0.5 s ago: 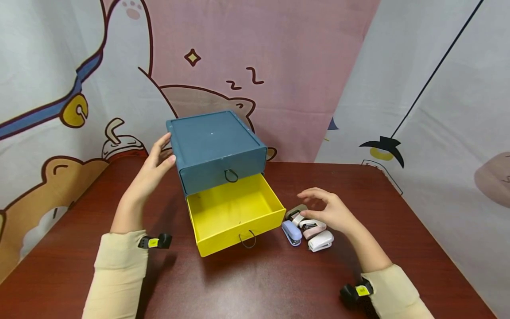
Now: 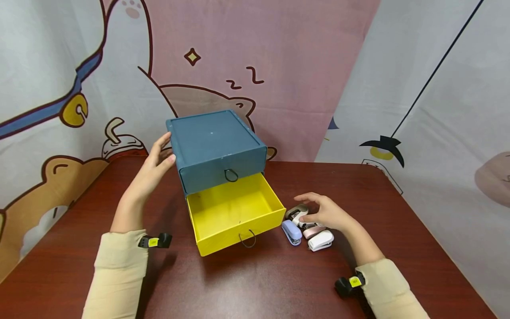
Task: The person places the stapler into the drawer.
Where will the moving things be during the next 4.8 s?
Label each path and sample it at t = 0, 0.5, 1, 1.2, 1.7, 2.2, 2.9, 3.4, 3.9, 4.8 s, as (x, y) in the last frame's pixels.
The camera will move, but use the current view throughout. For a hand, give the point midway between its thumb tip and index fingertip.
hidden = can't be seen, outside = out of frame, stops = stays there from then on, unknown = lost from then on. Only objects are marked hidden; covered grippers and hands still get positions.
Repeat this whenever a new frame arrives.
gray and white stapler: (297, 214) (298, 213) (299, 213) (300, 211) (303, 197) (290, 184) (252, 195) (248, 200) (243, 209) (243, 209)
right hand: (302, 211) (299, 215) (300, 216) (301, 214) (303, 199) (290, 186) (252, 198) (249, 203) (259, 197) (296, 212)

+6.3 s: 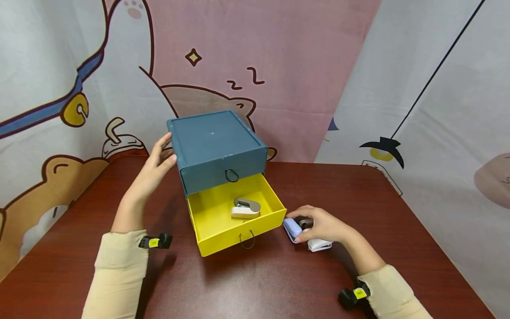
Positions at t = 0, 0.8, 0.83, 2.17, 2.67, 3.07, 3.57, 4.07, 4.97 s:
light blue stapler: (292, 230) (298, 208) (298, 206) (245, 200) (231, 205) (228, 207) (227, 222) stops
right hand: (296, 229) (302, 207) (302, 205) (249, 198) (234, 204) (231, 206) (232, 209) (252, 205) (301, 225)

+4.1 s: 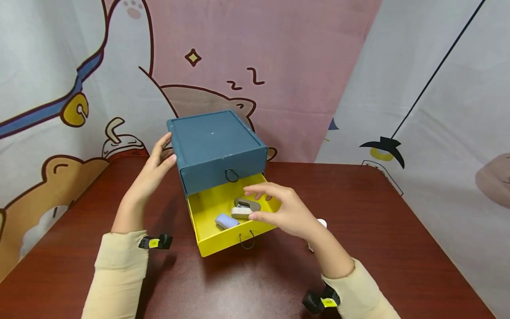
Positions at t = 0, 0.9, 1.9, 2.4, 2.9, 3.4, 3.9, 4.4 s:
white stapler: (311, 246) (311, 246) (321, 242) (322, 242) (320, 241) (315, 225) (301, 206) (281, 197)
right hand: (252, 205) (301, 225) (330, 239) (328, 243) (326, 241) (323, 226) (310, 207) (290, 198)

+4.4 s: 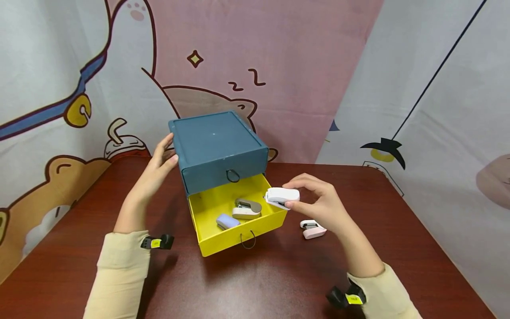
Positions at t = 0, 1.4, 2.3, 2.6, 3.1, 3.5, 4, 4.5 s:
yellow drawer with loop handle: (239, 232) (239, 232) (239, 232) (239, 232) (239, 232) (239, 233) (239, 227) (231, 208)
white stapler: (282, 197) (251, 210) (249, 217) stops
right hand: (291, 198) (256, 208) (264, 205) (267, 221) (261, 244) (257, 252) (255, 245) (246, 224)

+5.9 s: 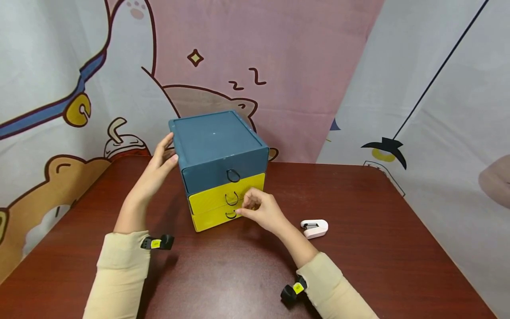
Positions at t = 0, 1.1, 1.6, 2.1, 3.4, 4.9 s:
yellow drawer with loop handle: (225, 216) (225, 216) (231, 229) (238, 243) (241, 248) (241, 248)
right hand: (245, 210) (238, 225) (246, 240) (254, 256) (289, 240) (313, 230)

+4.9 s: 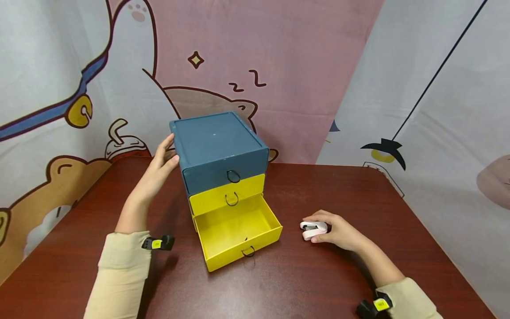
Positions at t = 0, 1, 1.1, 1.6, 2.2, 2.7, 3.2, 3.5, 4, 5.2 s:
yellow drawer with loop handle: (241, 248) (241, 248) (241, 248) (241, 248) (241, 248) (241, 248) (241, 248) (241, 248) (239, 246) (226, 216)
pink and white stapler: (314, 229) (299, 214) (294, 212) (265, 212) (250, 222) (245, 230) (245, 230) (245, 230) (245, 230) hidden
right hand: (313, 231) (296, 216) (291, 214) (262, 214) (249, 223) (253, 226) (258, 249) (257, 257) (256, 258) (238, 224)

